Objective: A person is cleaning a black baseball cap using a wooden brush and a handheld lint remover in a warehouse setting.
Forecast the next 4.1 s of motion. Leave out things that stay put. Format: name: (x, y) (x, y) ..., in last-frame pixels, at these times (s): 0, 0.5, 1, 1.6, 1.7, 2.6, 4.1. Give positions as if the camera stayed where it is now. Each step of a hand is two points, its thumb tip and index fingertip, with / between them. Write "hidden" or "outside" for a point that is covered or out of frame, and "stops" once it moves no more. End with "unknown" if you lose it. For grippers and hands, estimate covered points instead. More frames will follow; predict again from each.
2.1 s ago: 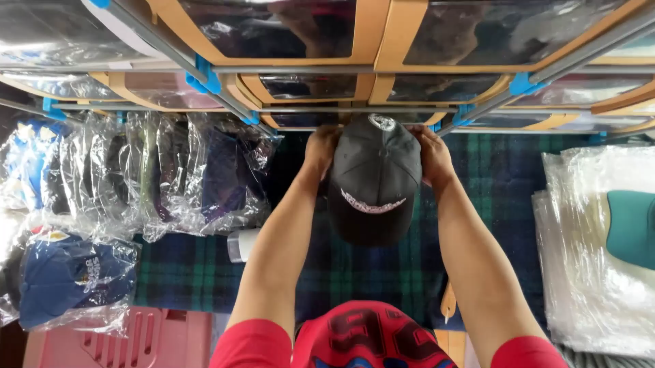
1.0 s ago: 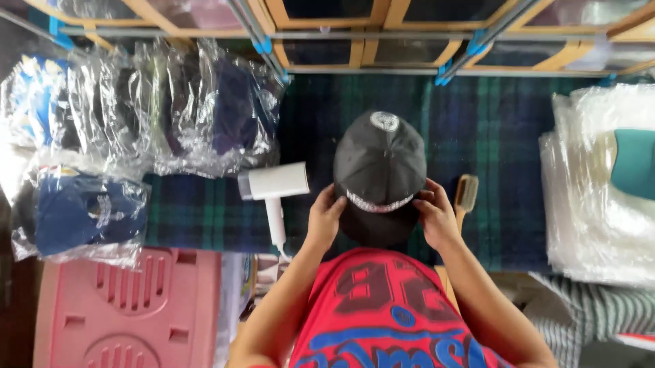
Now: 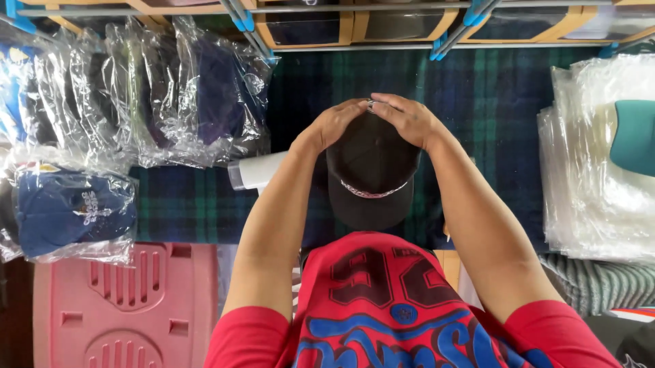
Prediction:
wooden brush: (466, 174) (466, 174) (461, 165) (405, 70) (379, 106) (433, 129) (422, 115)
left hand: (361, 100)/(367, 101) (329, 94)/(322, 89) (389, 191)/(378, 162) (393, 190)/(383, 161) (393, 189)/(383, 162) (369, 120)/(364, 98) (343, 113)/(339, 109)
right hand: (374, 106)/(374, 97) (434, 104)/(428, 99) (463, 188)/(479, 173) (422, 91)/(416, 79) (407, 125)/(403, 117) (444, 158)/(442, 144) (442, 131)/(440, 127)

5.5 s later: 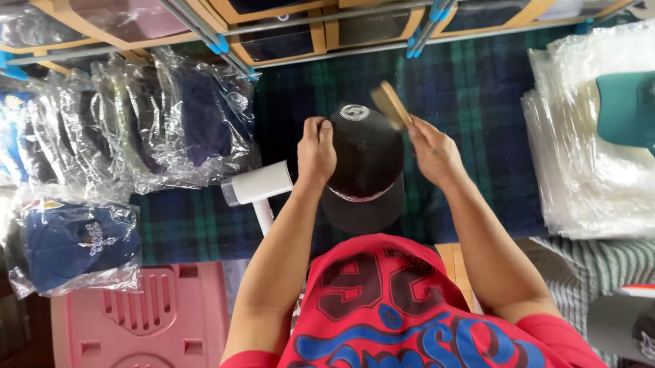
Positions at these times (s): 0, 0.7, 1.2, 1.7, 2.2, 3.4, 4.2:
wooden brush: (394, 108) (404, 125) (419, 170) (420, 156) (429, 173) (359, 138) (342, 104)
left hand: (323, 120)/(324, 121) (329, 119)/(331, 117) (328, 118)/(331, 116) (327, 119)/(329, 118) (331, 121)/(332, 120) (347, 152)/(341, 139) (332, 105)/(329, 113)
right hand: (412, 129)/(412, 120) (425, 143)/(419, 136) (425, 198)/(424, 183) (428, 187)/(436, 170) (433, 201)/(437, 186) (370, 180)/(367, 169) (374, 177)/(370, 172)

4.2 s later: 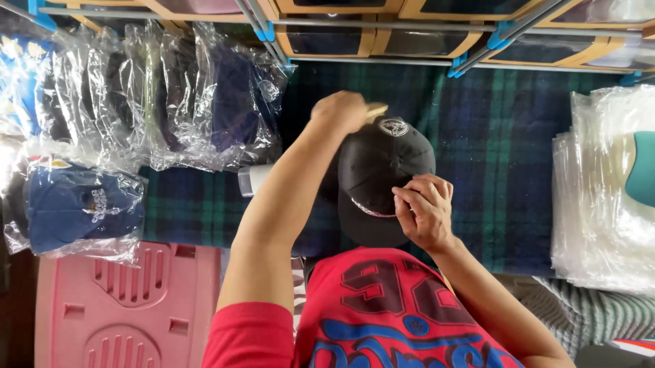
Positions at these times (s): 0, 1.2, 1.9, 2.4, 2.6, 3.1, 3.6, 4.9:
wooden brush: (372, 111) (330, 175) (327, 171) (352, 122) (348, 115) (419, 131) (418, 146) (336, 190)
left hand: (362, 112)/(356, 118) (332, 195)/(321, 178) (326, 193)/(315, 175) (339, 146)/(337, 124) (336, 141)/(330, 118) (397, 135)/(406, 124) (388, 164)/(400, 137) (348, 227)/(336, 215)
right hand: (397, 195)/(394, 189) (406, 131)/(406, 119) (408, 130)/(408, 119) (413, 126)/(405, 123) (415, 121)/(406, 121) (437, 150)/(429, 151) (441, 137)/(433, 131) (352, 261)/(355, 225)

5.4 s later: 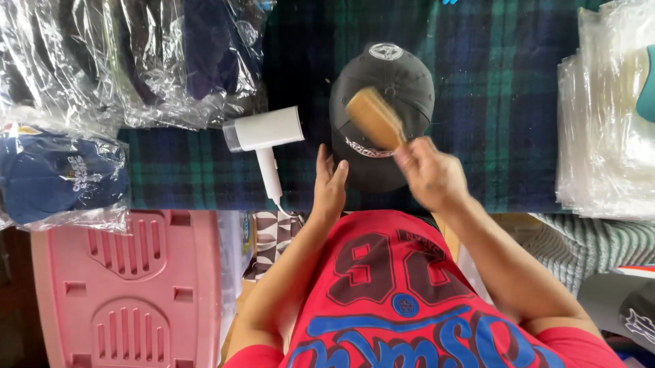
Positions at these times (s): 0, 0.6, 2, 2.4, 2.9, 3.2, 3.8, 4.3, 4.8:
wooden brush: (379, 123) (386, 154) (351, 159) (470, 154) (365, 174) (470, 156) (396, 183) (362, 174) (353, 178)
left hand: (343, 162)/(321, 147) (342, 162)/(339, 151) (314, 157)/(339, 164) (321, 159)/(342, 158) (307, 155)/(336, 158) (341, 159)/(343, 154) (341, 160)/(342, 156) (319, 155)/(341, 156) (299, 161)/(340, 156)
right hand: (396, 153)/(408, 157) (410, 175)/(417, 174) (369, 175)/(388, 180) (486, 173)/(499, 186) (393, 180)/(410, 183) (485, 178)/(494, 184) (420, 189)/(433, 188) (389, 183)/(409, 188) (383, 190)/(395, 189)

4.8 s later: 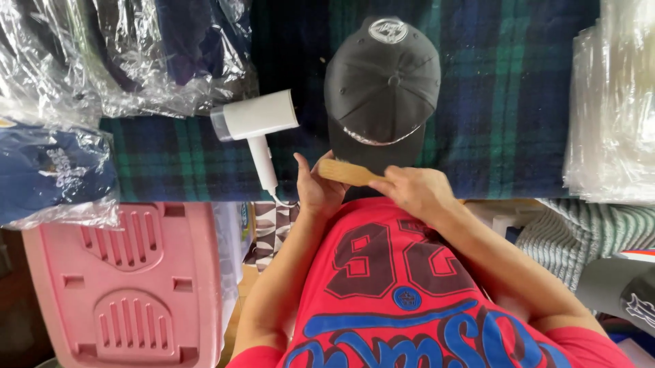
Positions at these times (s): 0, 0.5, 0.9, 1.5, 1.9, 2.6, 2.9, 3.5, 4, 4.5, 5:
wooden brush: (350, 174) (367, 180) (374, 175) (383, 158) (385, 180) (370, 170) (464, 126) (444, 117) (448, 75) (418, 88) (446, 57)
left hand: (293, 155)/(336, 149) (332, 149)/(336, 148) (332, 150)/(337, 151) (332, 151)/(338, 152) (332, 151)/(338, 152) (308, 149)/(335, 154) (331, 153)/(324, 146) (353, 78)/(348, 47) (351, 78)/(344, 47) (348, 84)/(339, 54) (348, 83)/(341, 52)
right hand: (382, 186)/(394, 185) (391, 185)/(405, 186) (403, 185)/(417, 184) (418, 158)/(430, 161) (414, 180)/(424, 178) (393, 177)/(411, 178) (465, 165)/(474, 166) (446, 148)/(439, 147) (454, 117)/(461, 92) (437, 137)/(440, 112) (466, 88)/(464, 74)

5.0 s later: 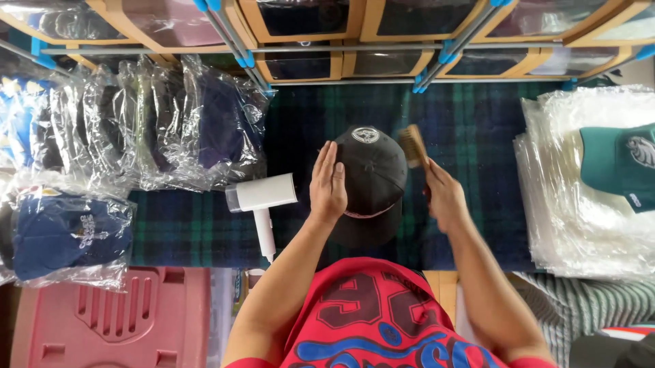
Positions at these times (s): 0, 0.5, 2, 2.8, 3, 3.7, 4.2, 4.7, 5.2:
wooden brush: (414, 148) (396, 154) (346, 124) (313, 167) (315, 179) (369, 142) (345, 126) (322, 169) (332, 203)
left hand: (339, 165)/(334, 143) (396, 194)/(382, 165) (336, 133)/(328, 142) (309, 187)/(301, 170) (318, 200)/(311, 187) (356, 159)/(358, 138) (335, 134)/(337, 133) (322, 196)/(310, 174) (345, 227)/(331, 214)
right hand: (432, 171)/(430, 160) (403, 198)/(412, 180) (380, 189)/(375, 181) (390, 163)/(394, 149) (393, 164)/(396, 149) (400, 161)/(403, 148) (403, 161)/(407, 149) (404, 160)/(406, 149) (342, 247)/(350, 223)

